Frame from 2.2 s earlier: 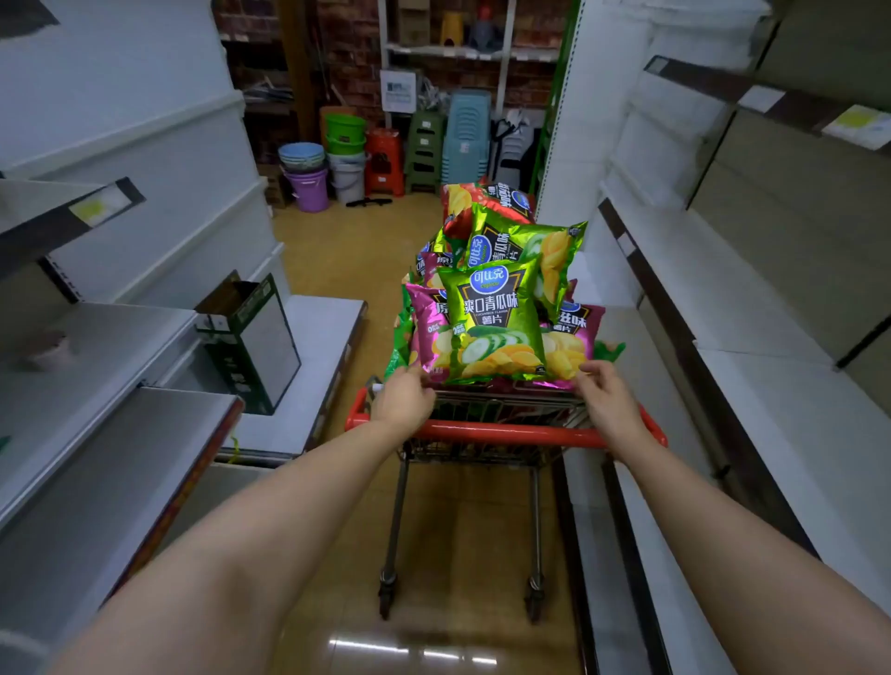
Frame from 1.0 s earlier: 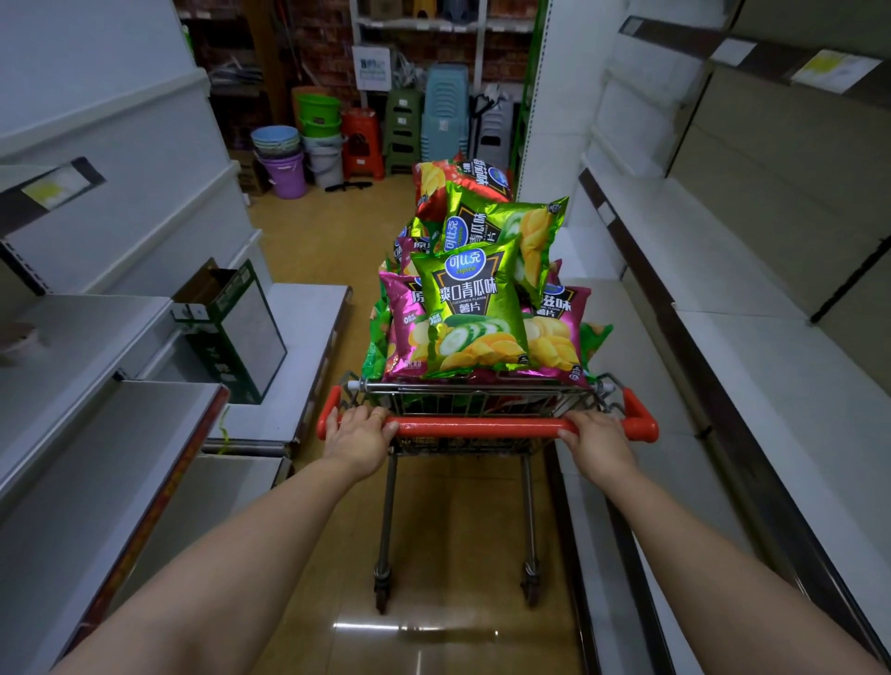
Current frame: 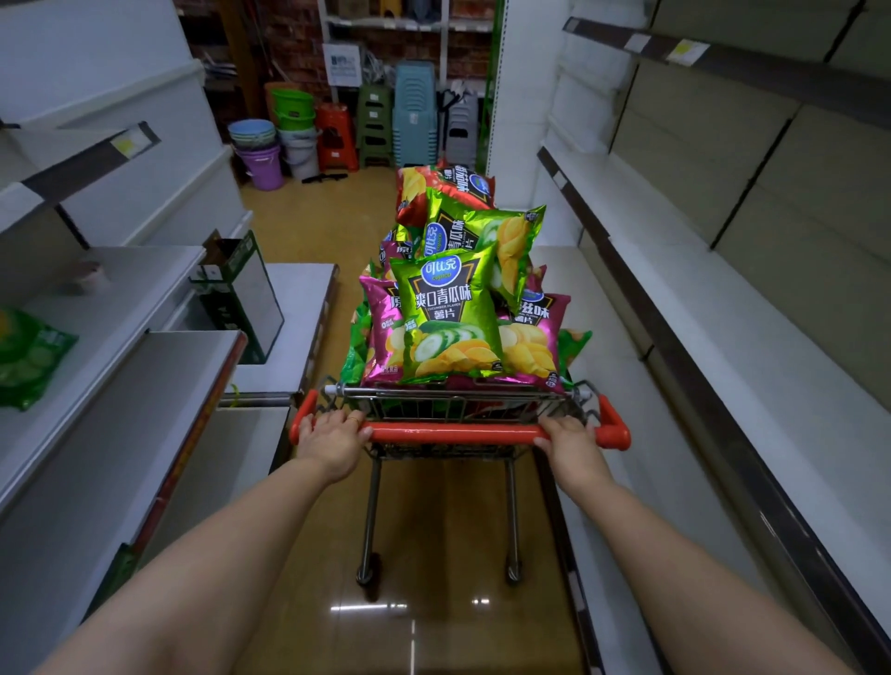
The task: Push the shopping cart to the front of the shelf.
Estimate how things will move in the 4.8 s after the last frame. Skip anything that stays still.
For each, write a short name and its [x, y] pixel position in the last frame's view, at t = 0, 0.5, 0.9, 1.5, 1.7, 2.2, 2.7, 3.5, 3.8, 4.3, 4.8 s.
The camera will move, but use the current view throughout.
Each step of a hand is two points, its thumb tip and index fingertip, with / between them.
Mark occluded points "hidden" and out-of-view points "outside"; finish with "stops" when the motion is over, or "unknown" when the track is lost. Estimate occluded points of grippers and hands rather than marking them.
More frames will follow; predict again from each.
shopping cart with red handle: [455, 411] [469, 505] [496, 667] outside outside hidden hidden hidden hidden hidden hidden
red tomato potato chip bag: [445, 191] [456, 240] [469, 331] outside outside hidden hidden hidden hidden hidden hidden
green cucumber potato chip bag: [447, 316] [453, 387] [467, 506] outside outside hidden hidden hidden hidden hidden hidden
green cucumber potato chip bag: [484, 239] [500, 297] [529, 398] outside outside hidden hidden hidden hidden hidden hidden
left hand: [371, 422]/[365, 412] [358, 528]/[353, 512] outside/[342, 669] outside outside unknown
right hand: [537, 431]/[538, 415] [568, 535]/[567, 505] outside/[615, 645] outside outside unknown

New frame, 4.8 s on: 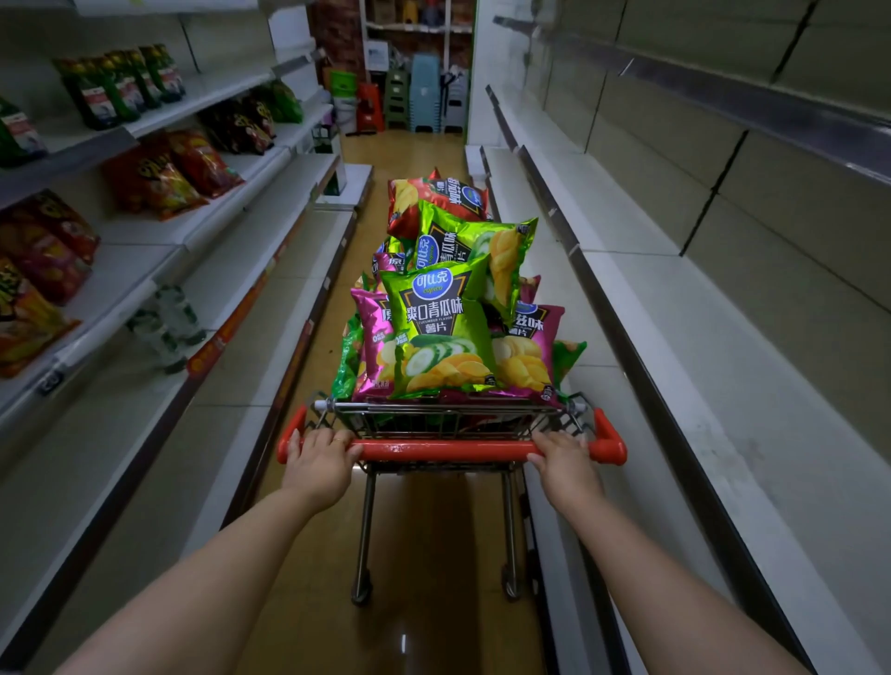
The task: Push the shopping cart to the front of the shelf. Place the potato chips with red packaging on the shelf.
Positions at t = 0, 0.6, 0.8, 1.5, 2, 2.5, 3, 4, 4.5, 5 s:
shopping cart with red handle: [447, 425] [455, 523] [458, 580] outside outside outside outside stops
red tomato potato chip bag: [437, 199] [436, 250] [435, 279] [436, 388] [446, 506] [446, 623] outside outside [457, 640] [494, 633]
green cucumber potato chip bag: [440, 327] [445, 428] [446, 484] outside outside outside outside stops
green cucumber potato chip bag: [476, 246] [491, 320] [495, 360] [520, 525] outside outside outside stops
left hand: [357, 436]/[353, 429] [328, 599]/[327, 571] outside/[310, 654] outside outside unknown
right hand: [531, 443]/[532, 426] [566, 610]/[570, 567] outside/[586, 657] outside outside outside unknown

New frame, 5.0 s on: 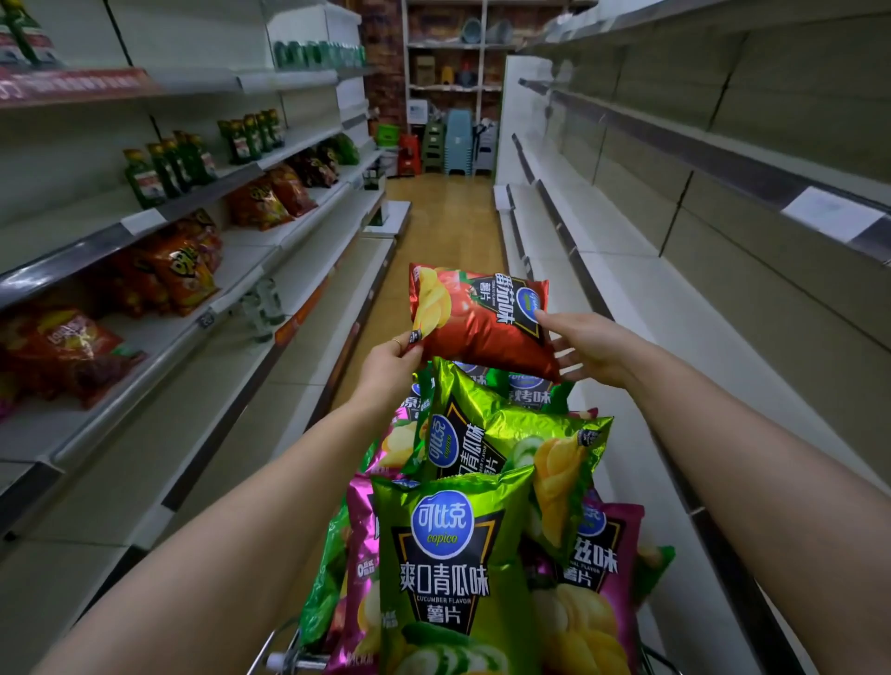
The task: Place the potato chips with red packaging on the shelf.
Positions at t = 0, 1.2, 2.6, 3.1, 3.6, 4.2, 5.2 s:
red tomato potato chip bag: [480, 319] [493, 337] hidden hidden hidden hidden hidden
left hand: [418, 347]/[427, 337] [338, 320]/[373, 325] unknown
right hand: [529, 315]/[527, 337] [636, 314]/[642, 327] unknown

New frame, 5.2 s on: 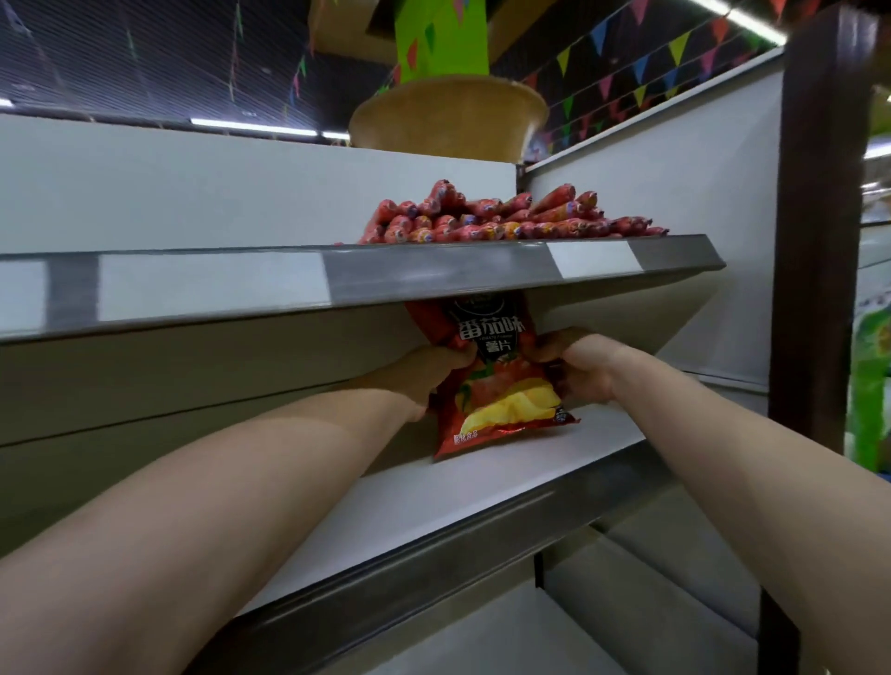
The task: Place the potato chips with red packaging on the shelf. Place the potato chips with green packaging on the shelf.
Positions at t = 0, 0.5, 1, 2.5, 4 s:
red tomato potato chip bag: [491, 372] [495, 357] [495, 352] hidden hidden
left hand: [488, 347]/[477, 361] [502, 346]/[481, 346] [507, 351]/[482, 331] unknown

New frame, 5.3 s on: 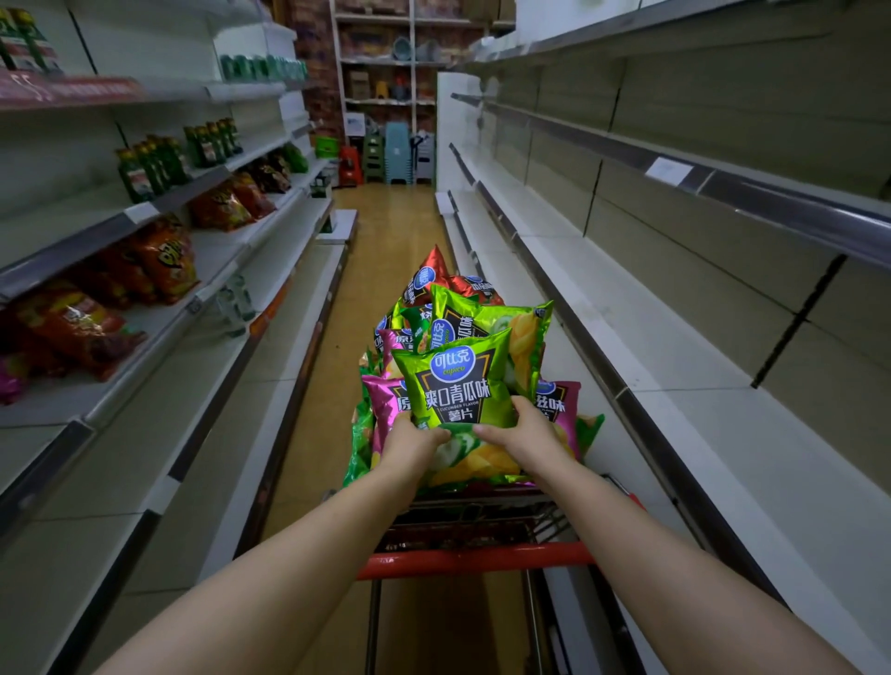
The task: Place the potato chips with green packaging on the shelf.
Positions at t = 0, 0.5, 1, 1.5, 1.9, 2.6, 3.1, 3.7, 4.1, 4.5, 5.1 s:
green cucumber potato chip bag: [459, 406] [548, 377] outside hidden hidden hidden hidden hidden hidden hidden hidden
left hand: [445, 437]/[429, 419] [548, 398]/[483, 362] outside/[745, 417] unknown
right hand: [472, 423]/[499, 396] [561, 411]/[582, 377] outside unknown

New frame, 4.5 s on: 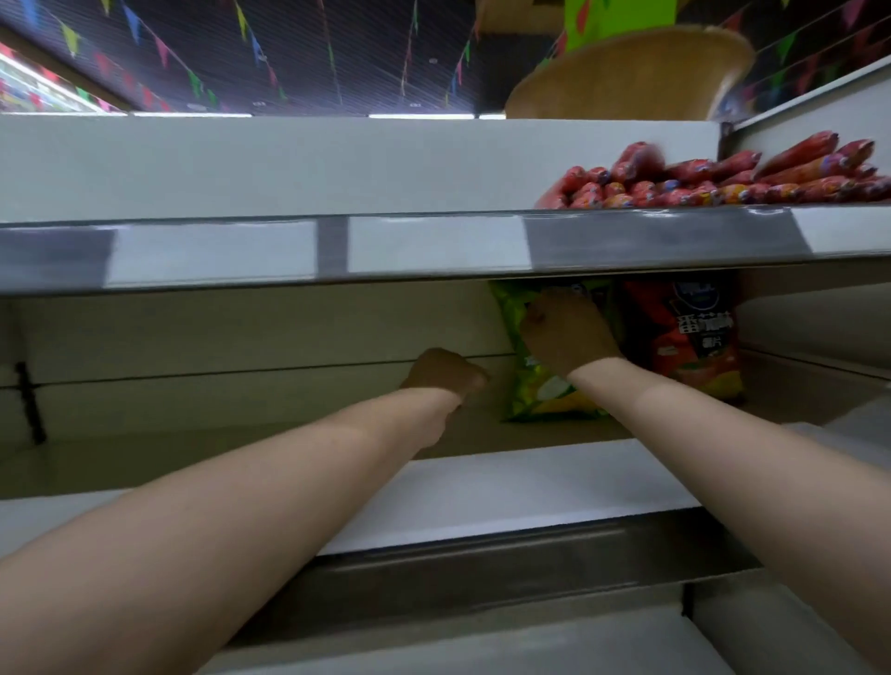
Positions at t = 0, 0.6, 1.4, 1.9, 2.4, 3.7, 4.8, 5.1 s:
left hand: [483, 376]/[481, 376] outside unknown
right hand: [540, 314]/[544, 331] outside unknown

